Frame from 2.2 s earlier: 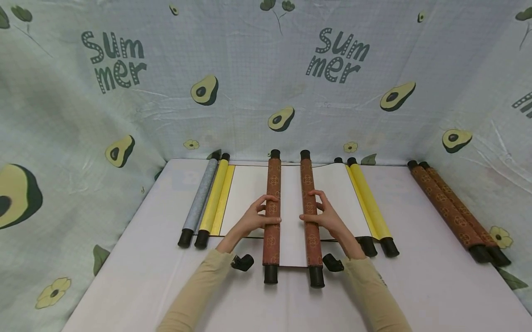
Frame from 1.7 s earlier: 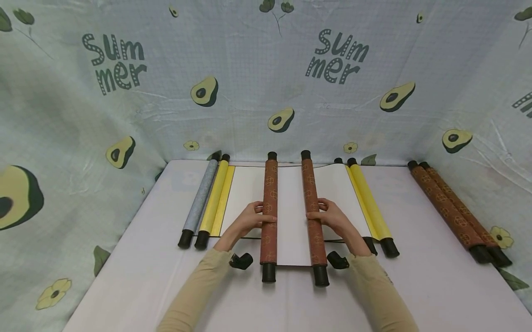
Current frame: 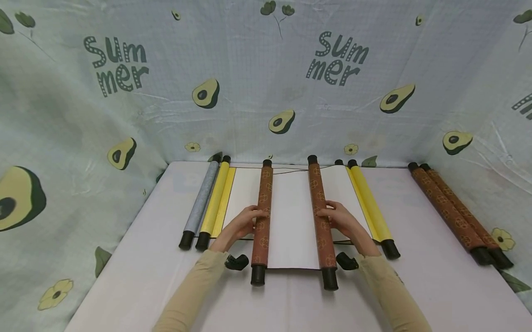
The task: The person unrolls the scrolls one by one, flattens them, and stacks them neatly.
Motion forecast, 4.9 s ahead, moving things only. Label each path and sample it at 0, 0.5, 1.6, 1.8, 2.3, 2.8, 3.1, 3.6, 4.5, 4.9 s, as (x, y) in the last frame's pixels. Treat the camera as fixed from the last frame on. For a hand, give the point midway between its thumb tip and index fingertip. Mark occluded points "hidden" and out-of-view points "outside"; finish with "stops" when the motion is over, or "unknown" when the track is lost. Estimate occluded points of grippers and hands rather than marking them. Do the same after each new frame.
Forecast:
left hand: (262, 210) (262, 210) (256, 209) (255, 208) (256, 203) (263, 211) (260, 212) (258, 212) (251, 206) (252, 206)
right hand: (316, 206) (316, 207) (326, 206) (327, 205) (328, 199) (324, 210) (327, 211) (329, 210) (334, 207) (335, 207)

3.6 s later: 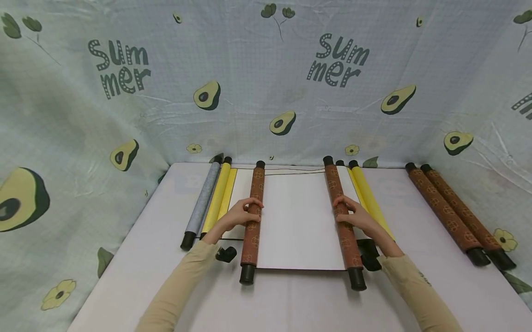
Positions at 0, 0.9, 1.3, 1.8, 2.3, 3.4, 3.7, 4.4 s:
left hand: (259, 212) (252, 207) (253, 207) (250, 205) (248, 204) (243, 205) (241, 208) (237, 206)
right hand: (330, 210) (334, 208) (335, 208) (339, 207) (343, 208) (352, 207) (351, 212) (357, 211)

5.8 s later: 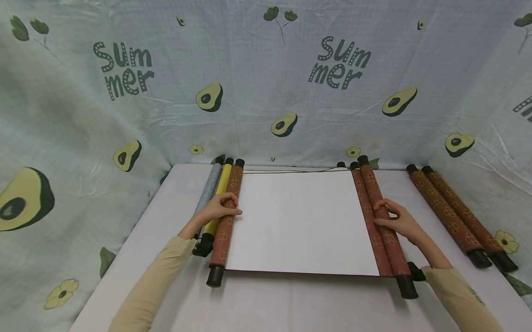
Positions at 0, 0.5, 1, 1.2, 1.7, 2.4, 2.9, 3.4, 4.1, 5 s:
left hand: (236, 209) (235, 206) (233, 204) (234, 204) (234, 205) (230, 205) (227, 202) stops
right hand: (369, 214) (374, 214) (379, 214) (380, 214) (382, 214) (387, 215) (389, 214) (390, 213) (393, 215) (395, 216)

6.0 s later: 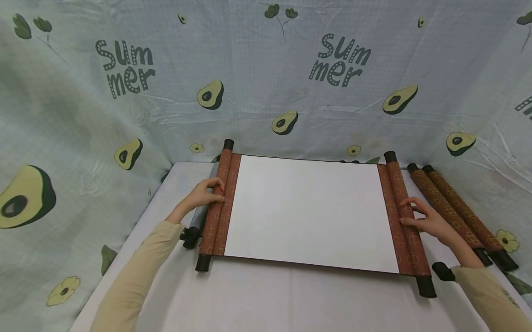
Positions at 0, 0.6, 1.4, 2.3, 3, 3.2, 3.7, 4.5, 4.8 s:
red-brown patterned scroll: (311, 211) (312, 204) (319, 200) (312, 201) (307, 202) stops
left hand: (220, 194) (225, 186) (238, 182) (233, 186) (226, 185) (227, 185) (229, 184) (233, 196) (231, 206)
right hand: (397, 211) (396, 202) (399, 197) (389, 194) (383, 195) (382, 193) (380, 193) (380, 202) (383, 211)

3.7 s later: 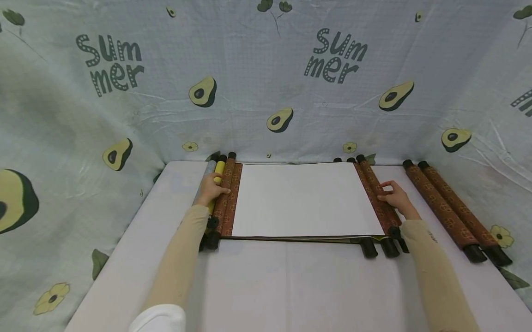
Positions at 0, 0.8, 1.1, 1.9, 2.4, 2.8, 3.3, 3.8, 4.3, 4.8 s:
brown patterned scroll: (452, 209) (452, 209) (452, 209) (452, 209) (452, 209) (452, 210) (448, 210) (443, 208) (440, 208) (436, 207)
left hand: (224, 183) (228, 196) (226, 206) (228, 219) (234, 231) (239, 239) stops
right hand: (377, 191) (376, 200) (380, 209) (414, 220) (460, 224) (473, 225) (465, 229) (457, 230) (451, 229) (448, 227)

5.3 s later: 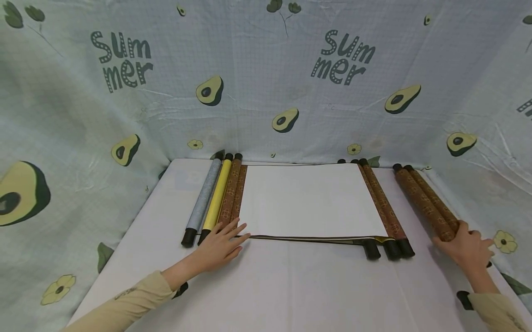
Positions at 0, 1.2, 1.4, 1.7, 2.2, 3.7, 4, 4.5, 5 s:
brown patterned scroll: (434, 211) (382, 195) (369, 195) (351, 198) (326, 204) (299, 223) stops
right hand: (445, 232) (401, 213) (389, 211) (372, 214) (348, 219) (312, 246) (314, 238) (315, 223) (315, 209)

